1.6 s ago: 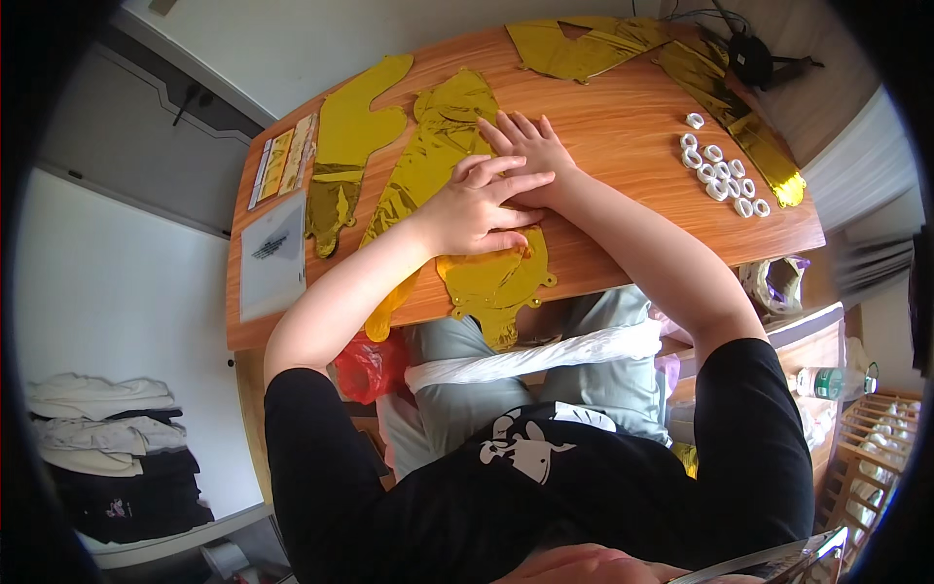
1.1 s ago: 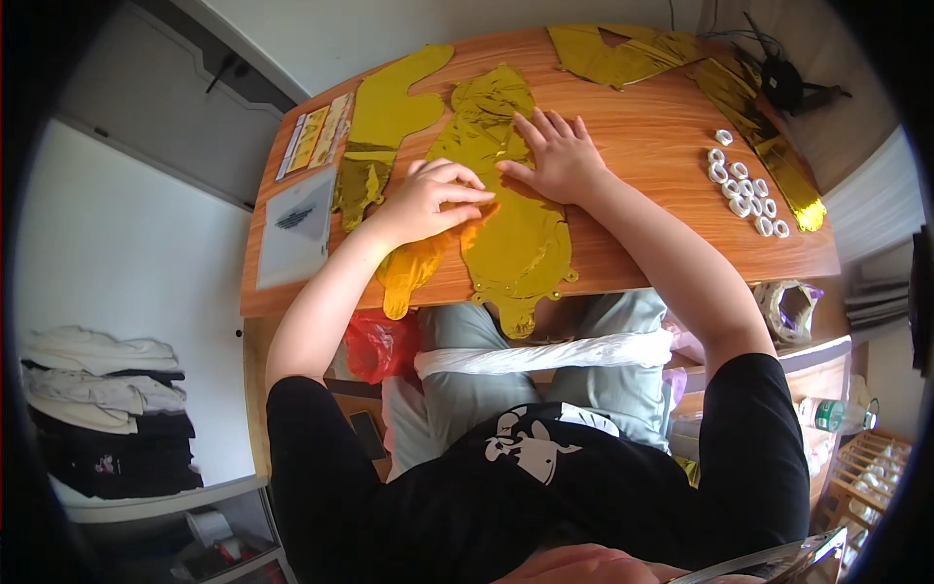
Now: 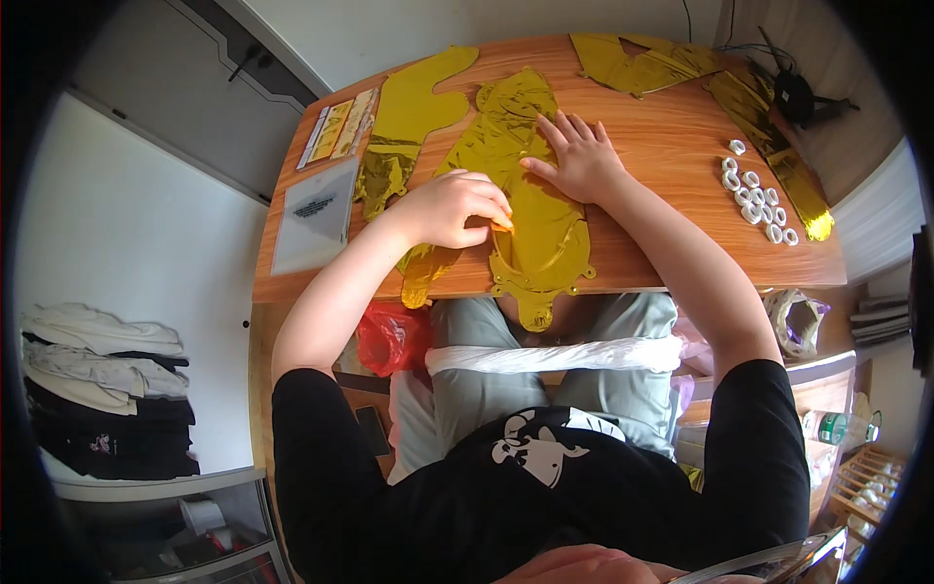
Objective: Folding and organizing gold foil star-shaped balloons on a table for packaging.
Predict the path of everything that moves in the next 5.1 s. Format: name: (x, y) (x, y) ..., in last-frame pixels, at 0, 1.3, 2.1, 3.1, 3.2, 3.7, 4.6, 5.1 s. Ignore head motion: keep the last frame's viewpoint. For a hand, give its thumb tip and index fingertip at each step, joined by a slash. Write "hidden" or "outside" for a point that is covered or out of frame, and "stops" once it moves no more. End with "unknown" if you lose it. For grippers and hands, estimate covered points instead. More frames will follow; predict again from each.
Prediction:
left hand: (484, 227)/(508, 224) (523, 241)/(507, 164) (523, 274)/(535, 163) (407, 249)/(390, 241) (413, 252)/(395, 244) (399, 231)/(380, 218) (499, 176)/(493, 138) (511, 180)/(508, 138)
right hand: (523, 165)/(544, 114) (523, 186)/(545, 116) unknown

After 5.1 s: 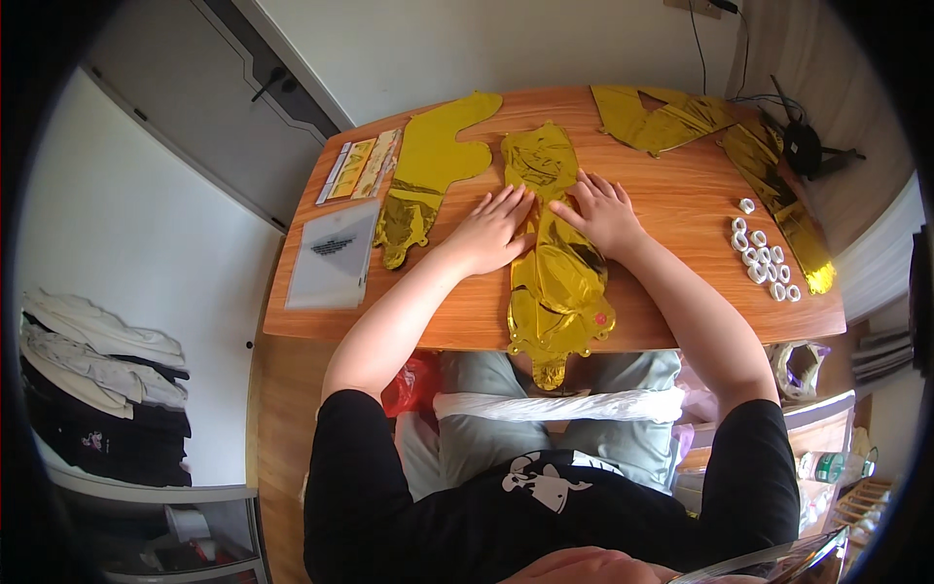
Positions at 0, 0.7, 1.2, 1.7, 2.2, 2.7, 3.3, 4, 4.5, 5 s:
left hand: (531, 235)/(529, 192) (550, 248)/(550, 196) (549, 245)/(554, 198) (548, 232)/(551, 188) (521, 219)/(520, 182) (515, 221)/(513, 175) (515, 126)/(507, 115) (511, 203)/(507, 168) (548, 231)/(558, 195) (549, 248)/(561, 205)
right hand: (569, 209)/(575, 187) (582, 211)/(577, 188) (549, 288)/(525, 274) (550, 303)/(518, 287) (543, 304)/(512, 289) (543, 314)/(509, 287) (540, 312)/(507, 288) (537, 311)/(506, 288) (538, 314)/(509, 289) (583, 220)/(581, 200)

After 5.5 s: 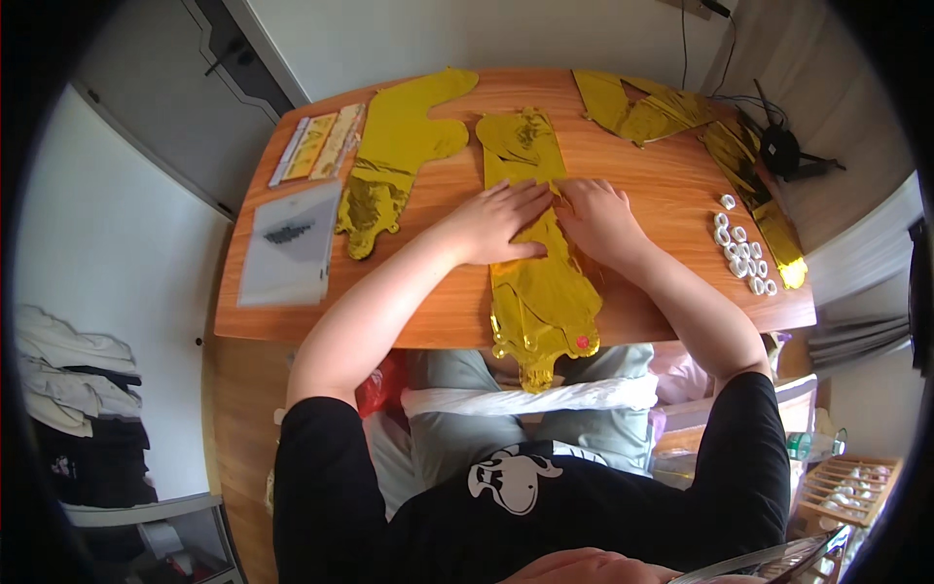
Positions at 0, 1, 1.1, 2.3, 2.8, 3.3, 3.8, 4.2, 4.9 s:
right hand: (564, 214)/(561, 196) (582, 280)/(558, 273) (575, 281)/(552, 276) (569, 276)/(557, 264) (562, 281)/(550, 267) (561, 286)/(558, 264) (562, 316)/(563, 238) (580, 288)/(569, 231) (596, 288)/(568, 263)

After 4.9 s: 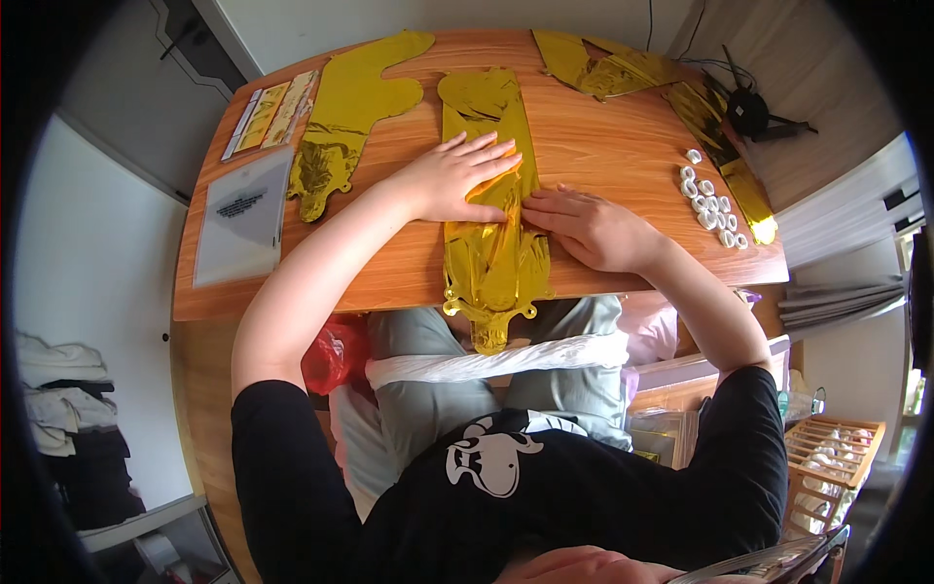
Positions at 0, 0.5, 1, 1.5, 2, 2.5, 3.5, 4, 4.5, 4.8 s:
gold foil balloon with red sticker: (493, 197) (501, 242) (503, 246) (503, 247) (503, 254) (505, 253) (509, 250) (500, 197) (502, 192) (505, 190)
left hand: (500, 224)/(516, 155) (507, 262)/(523, 187) (460, 322)/(511, 260) (467, 291)/(509, 266) (467, 293)/(510, 273) (468, 297)/(510, 273) (463, 301)/(509, 281) (478, 261)/(464, 244) (466, 255)/(434, 184) (468, 251)/(442, 181)
right hand: (561, 240)/(531, 214) (556, 293)/(531, 272) (558, 298)/(538, 282) (564, 296)/(548, 271) (564, 301)/(552, 285) (574, 306)/(559, 292) (554, 305)/(527, 284) (541, 252)/(540, 222) (541, 247)/(555, 184) (544, 250)/(566, 179)

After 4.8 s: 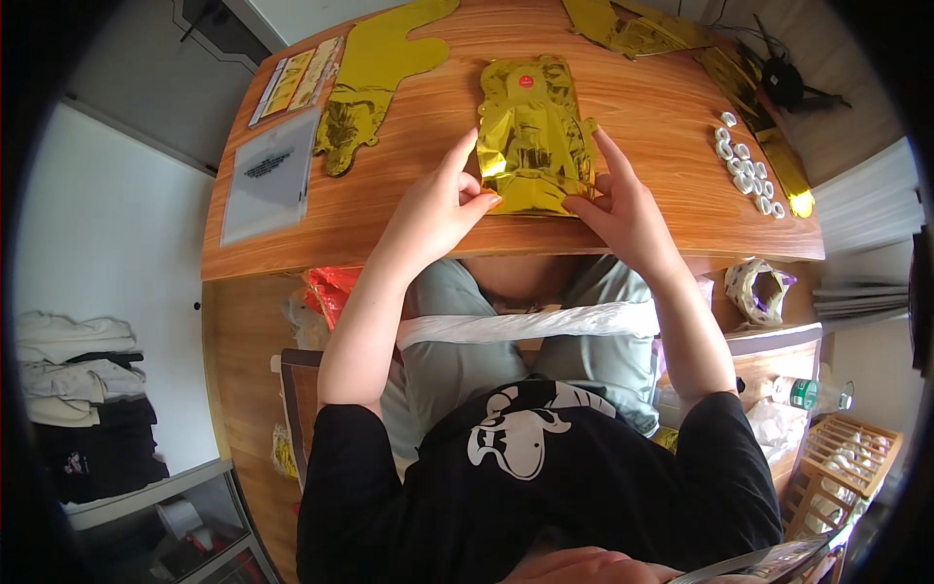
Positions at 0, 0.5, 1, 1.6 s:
left hand: (497, 201)/(470, 132) (488, 214)/(461, 136) (529, 271)/(530, 223) (540, 280)/(529, 223)
right hand: (575, 202)/(597, 131) (574, 206)/(585, 130) (573, 208)/(583, 131) (587, 219)/(605, 162)

